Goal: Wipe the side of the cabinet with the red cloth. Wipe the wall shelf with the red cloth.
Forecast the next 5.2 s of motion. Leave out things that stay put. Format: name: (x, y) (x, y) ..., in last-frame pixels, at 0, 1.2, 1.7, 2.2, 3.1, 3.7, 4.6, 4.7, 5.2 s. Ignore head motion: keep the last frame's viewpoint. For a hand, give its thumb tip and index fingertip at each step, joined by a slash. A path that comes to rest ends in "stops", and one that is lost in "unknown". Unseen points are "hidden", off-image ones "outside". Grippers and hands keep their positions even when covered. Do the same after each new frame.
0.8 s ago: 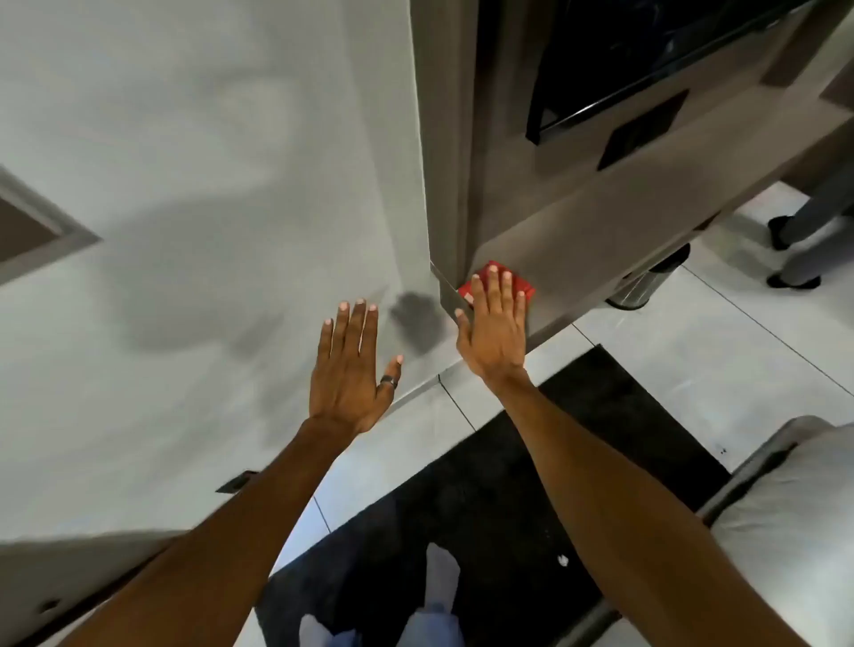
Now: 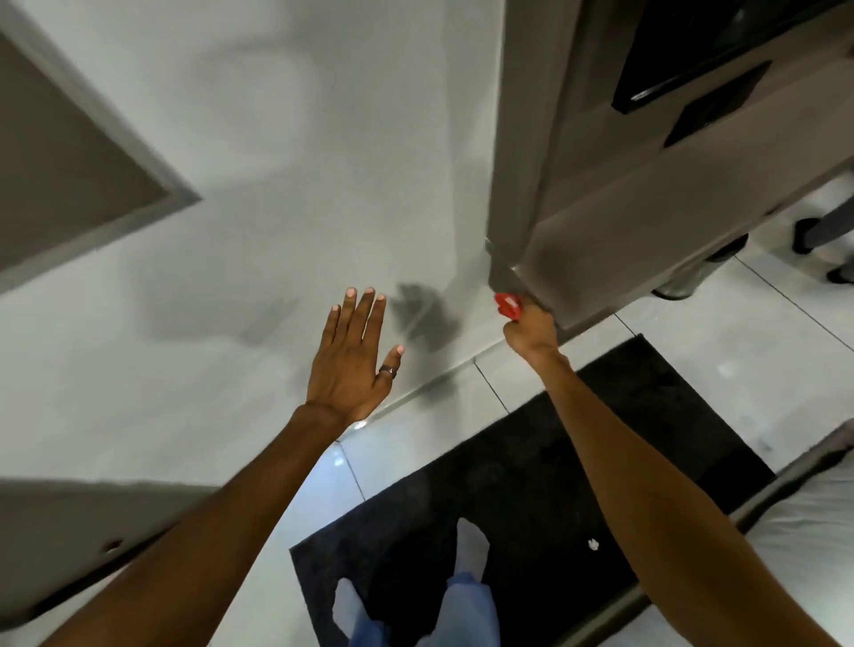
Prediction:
red cloth: (510, 307) outside outside outside outside outside outside outside outside
left hand: (398, 345)/(376, 297) outside outside outside outside outside outside outside outside
right hand: (510, 325)/(514, 307) outside outside outside outside outside outside outside outside

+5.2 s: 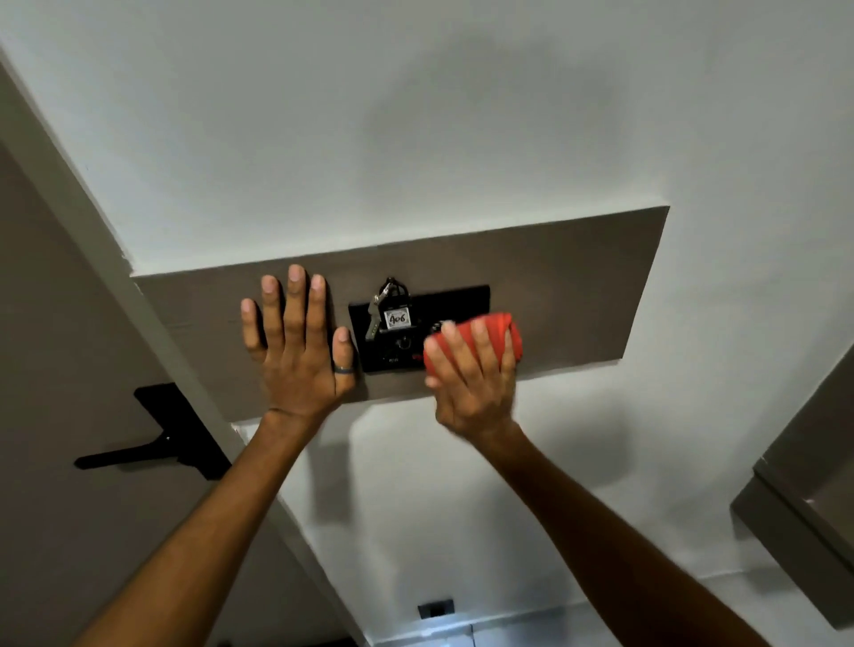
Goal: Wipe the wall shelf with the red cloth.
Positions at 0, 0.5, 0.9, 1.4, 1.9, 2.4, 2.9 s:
red cloth: (474, 343) (477, 349) (427, 357) (412, 346) (400, 346) (425, 342) (472, 305)
right hand: (436, 363)/(433, 327) (449, 358)/(435, 334) (387, 381)/(388, 343) (373, 346)/(395, 306) (369, 350)/(383, 306) (382, 354)/(381, 321) (436, 324)/(436, 286)

